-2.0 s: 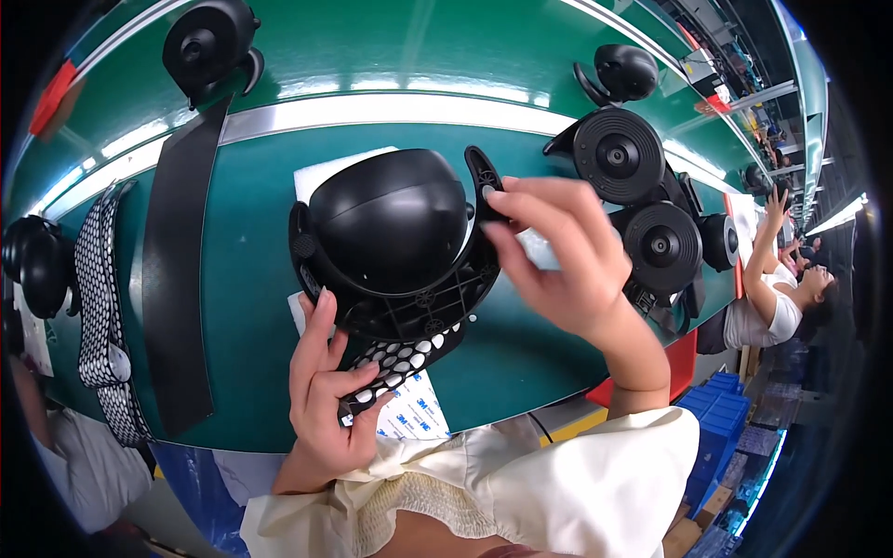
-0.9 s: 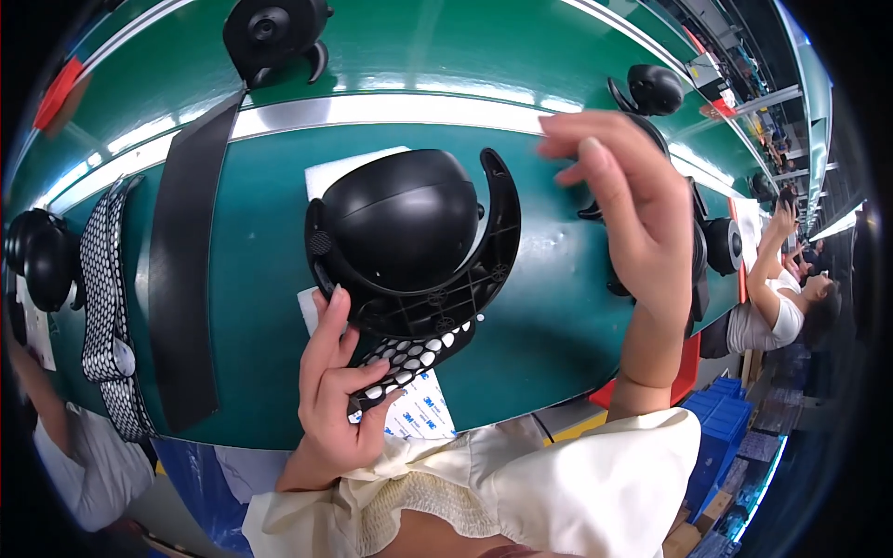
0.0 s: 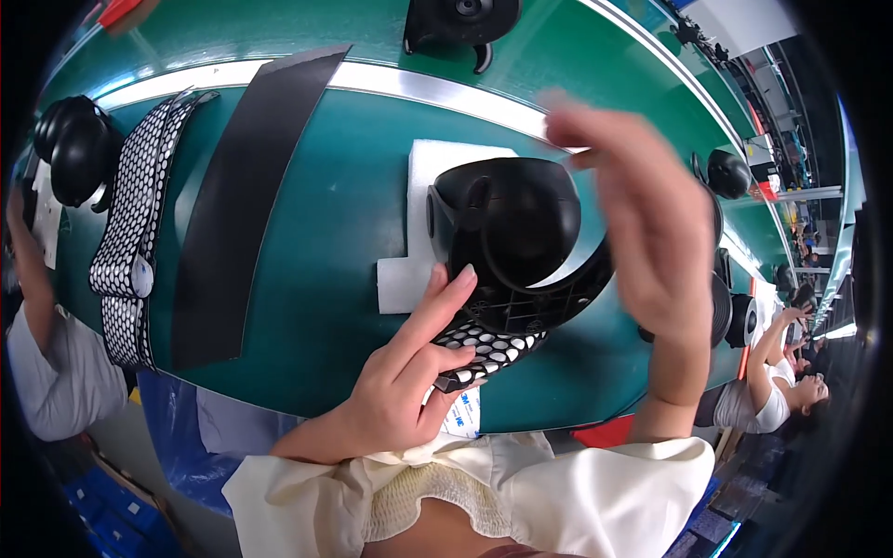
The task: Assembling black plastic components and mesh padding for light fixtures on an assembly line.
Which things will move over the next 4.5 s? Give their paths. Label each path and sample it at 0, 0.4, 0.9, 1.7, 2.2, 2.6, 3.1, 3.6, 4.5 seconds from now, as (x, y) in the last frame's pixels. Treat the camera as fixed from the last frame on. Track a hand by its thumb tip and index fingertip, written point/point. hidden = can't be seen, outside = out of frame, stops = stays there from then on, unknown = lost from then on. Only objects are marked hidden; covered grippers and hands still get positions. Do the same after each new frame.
black round housing with crescent base: (513, 237) (522, 238) (536, 244) (536, 244) (536, 244) (536, 244) (511, 237) (510, 238) (515, 247)
black adhesive pad sheet with white holes: (483, 357) (476, 358) (465, 410) (485, 398) (470, 381) (478, 380) (485, 392) (483, 393) (486, 385)
left hand: (471, 369)/(461, 358) (451, 365)/(449, 360) (423, 427)/(388, 400) (461, 387)/(480, 373) (479, 382)/(467, 357) (479, 380)/(470, 353) (480, 414)/(485, 392) (470, 412)/(483, 392) (467, 404)/(472, 381)
right hand: (617, 166)/(570, 114) (637, 216)/(597, 193) (690, 348)/(665, 282) (542, 394)/(547, 374) (534, 379)/(542, 349) (533, 396)/(530, 385) (521, 306)/(530, 256) (511, 296)/(546, 254) (573, 315)/(583, 293)

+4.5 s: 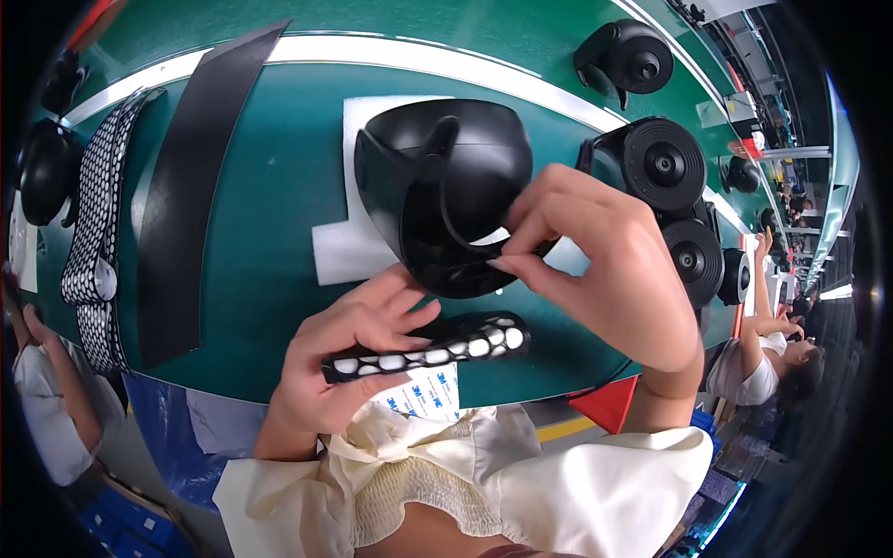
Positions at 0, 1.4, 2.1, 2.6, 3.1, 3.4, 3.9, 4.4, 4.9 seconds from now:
black round housing with crescent base: (449, 193) (430, 166) (429, 156) (429, 156) (429, 156) (419, 152) (425, 149) (431, 153) (434, 154)
black adhesive pad sheet with white holes: (430, 354) (366, 326) (397, 356) (395, 359) (402, 345) (415, 336) (423, 343) (415, 338) (418, 332)
left hand: (411, 377)/(412, 349) (294, 288)/(281, 245) (397, 348)/(376, 322) (399, 346)/(387, 324) (401, 335)/(380, 315) (418, 361)/(408, 335) (423, 369)/(416, 339) (406, 360)/(396, 328) (411, 356)/(401, 325)
right hand: (530, 266)/(536, 237) (482, 229)/(455, 178) (459, 349)/(456, 322) (524, 366)/(501, 321) (504, 342)/(489, 326) (492, 245)/(510, 137) (483, 231)/(500, 140) (485, 267)/(459, 256) (499, 272)/(489, 256)

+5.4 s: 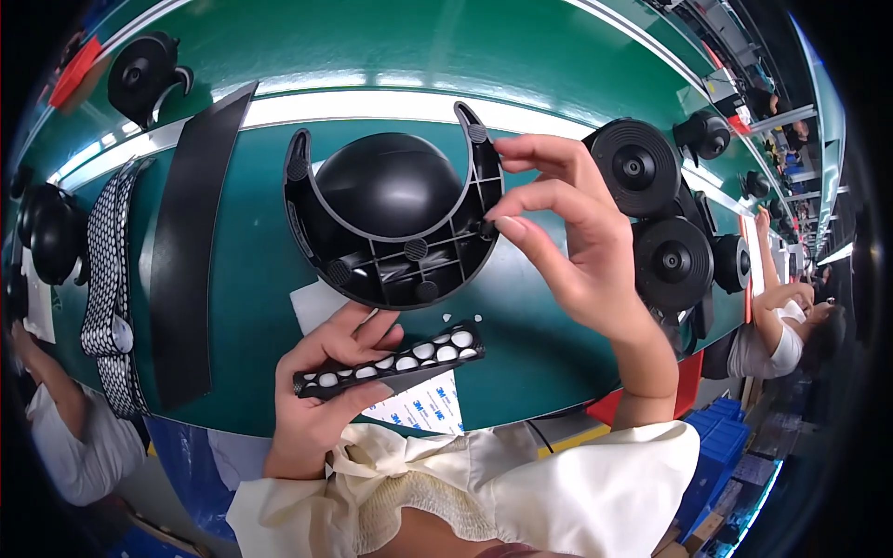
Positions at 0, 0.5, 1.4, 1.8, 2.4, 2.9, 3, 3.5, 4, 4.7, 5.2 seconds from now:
black round housing with crescent base: (393, 216) (401, 215) (386, 209) hidden outside (651, 66) stops
black adhesive pad sheet with white holes: (396, 370) (395, 366) (385, 364) (400, 395) (383, 385) (392, 381) (385, 379) (379, 380) (383, 389) (390, 384) (373, 394)
black round housing with crescent base: (144, 77) (144, 77) (144, 77) (144, 77) (144, 77) (144, 77) (228, 13) (297, 5) (348, 5) (534, 24) (534, 24)
black round housing with crescent base: (631, 167) (631, 167) (631, 167) (631, 167) (631, 167) (631, 167) (631, 167) (631, 167) (631, 167) (628, 165) (509, 212)
left hand: (392, 392)/(379, 360) (387, 386)/(367, 357) (377, 381)/(356, 353) (359, 402)/(340, 375) (354, 387)/(334, 362) (386, 391)/(381, 368) (378, 383)/(370, 361) (362, 377)/(345, 362) (357, 379)/(334, 362) (363, 387)/(346, 360) (348, 403)/(362, 363)
right hand: (508, 231)/(506, 220) (516, 247)/(518, 228) (472, 228)/(460, 240) (433, 149)/(445, 156) (415, 65)/(434, 71) (228, 26)/outside outside outside outside (619, 136)/(633, 113) (502, 94)/(465, 124)

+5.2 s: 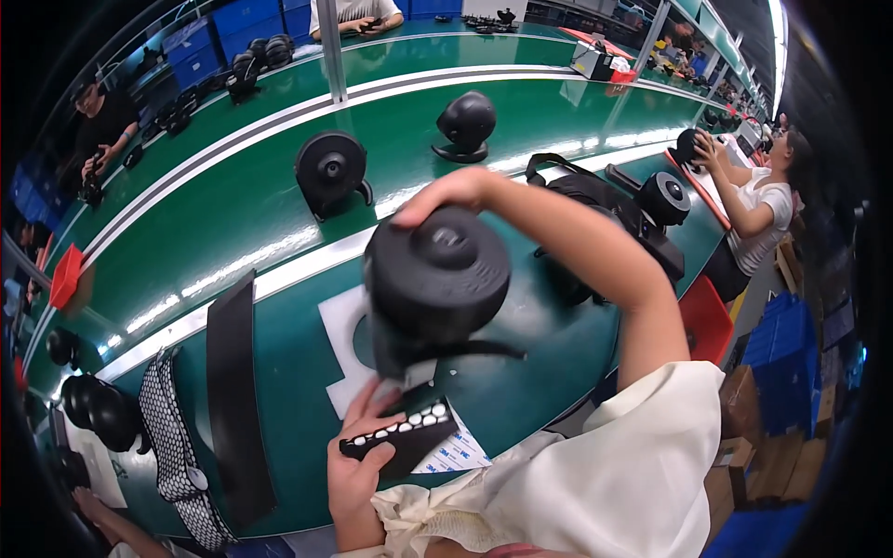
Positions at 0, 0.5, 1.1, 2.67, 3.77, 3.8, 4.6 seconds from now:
black adhesive pad sheet with white holes: (409, 439) (401, 418) (416, 422) (410, 400) (403, 396) (404, 397) (393, 405)
black round housing with crescent base: (437, 286) (382, 329) (372, 324) (345, 334) (362, 330) (366, 328) (352, 328)
left hand: (393, 450)/(394, 422) (378, 423)/(374, 395) (385, 426)/(368, 405) (395, 411)/(385, 403) (392, 409)/(381, 402) (392, 410)/(381, 402) (359, 421)/(361, 412)
right hand: (399, 219)/(393, 245) (351, 198)/(357, 230) (411, 290)/(429, 301) (348, 314)/(319, 271) (365, 305)/(344, 280) (377, 288)/(361, 269) (396, 283)/(384, 263)

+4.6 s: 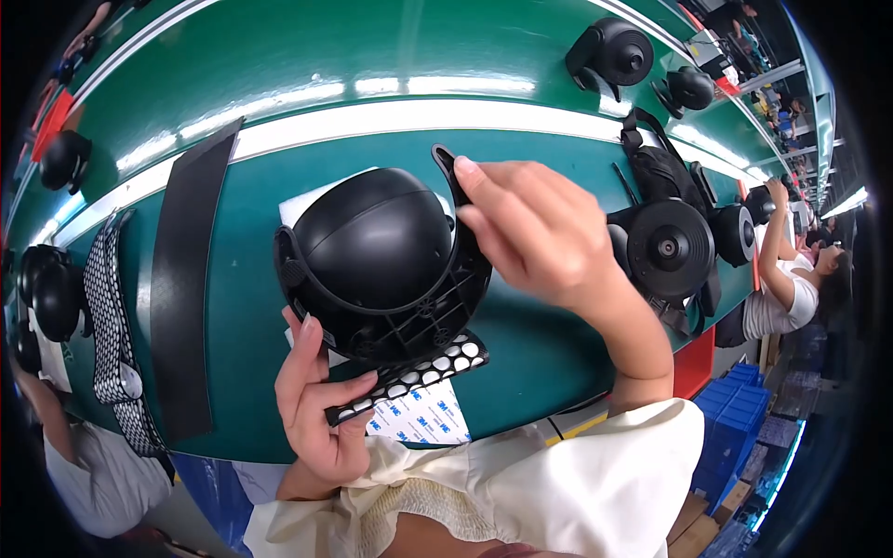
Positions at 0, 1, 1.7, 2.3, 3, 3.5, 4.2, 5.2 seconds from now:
black adhesive pad sheet with white holes: (412, 385) (420, 382) (426, 403) (395, 423) (422, 409) (415, 405) (431, 403) (421, 403)
black round housing with crescent base: (382, 262) (385, 262) (385, 262) (385, 262) (368, 265) (364, 264) (368, 261) (362, 257)
left hand: (360, 403)/(361, 381) (402, 385)/(391, 366) (412, 400)/(376, 401) (434, 445)/(393, 415) (371, 440)/(404, 413) (365, 439)/(400, 411) (362, 432)/(403, 413) (331, 420)/(375, 405)
right hand: (474, 206)/(471, 171) (486, 182)/(469, 140) (422, 427)/(420, 365) (427, 437)/(423, 436) (417, 338)/(404, 265) (422, 331)/(403, 318) (450, 333)/(455, 326) (437, 287)/(500, 247)

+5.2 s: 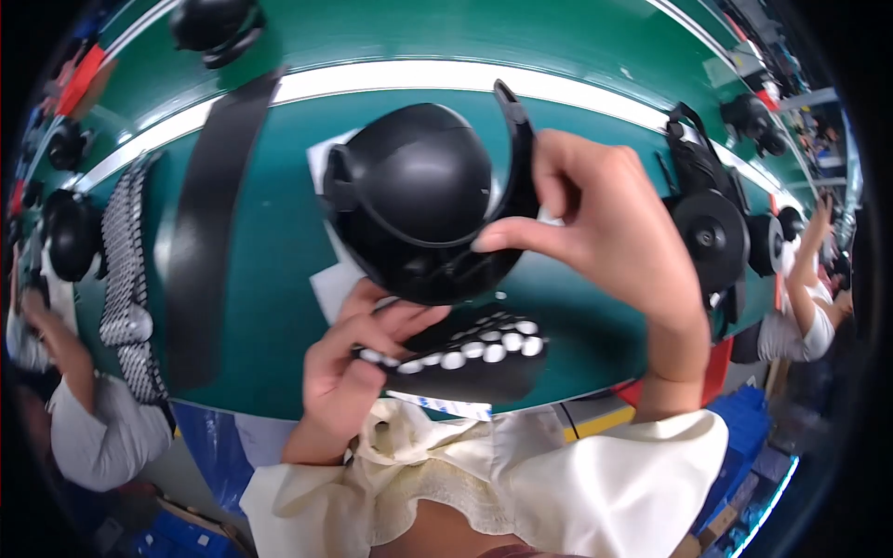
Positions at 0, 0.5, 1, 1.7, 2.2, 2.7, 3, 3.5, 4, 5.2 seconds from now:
black adhesive pad sheet with white holes: (463, 360) (457, 360) (444, 360) (437, 374) (443, 363) (450, 358) (458, 360) (458, 357) (457, 351) (455, 338)
left hand: (368, 365)/(412, 357) (382, 353)/(423, 346) (407, 372)/(395, 334) (447, 364)/(427, 350) (466, 363)/(437, 343) (458, 365)/(438, 344) (459, 391)/(441, 358) (453, 385)/(439, 360) (442, 375)/(426, 352) (432, 367)/(416, 336)
right hand: (495, 243)/(562, 212) (478, 241)/(494, 210) (476, 377)/(476, 329) (489, 366)/(472, 346) (489, 356)/(475, 336) (502, 352)/(506, 337) (506, 299)/(507, 226) (505, 285)/(514, 252) (550, 214)/(541, 202) (542, 221)/(542, 212)

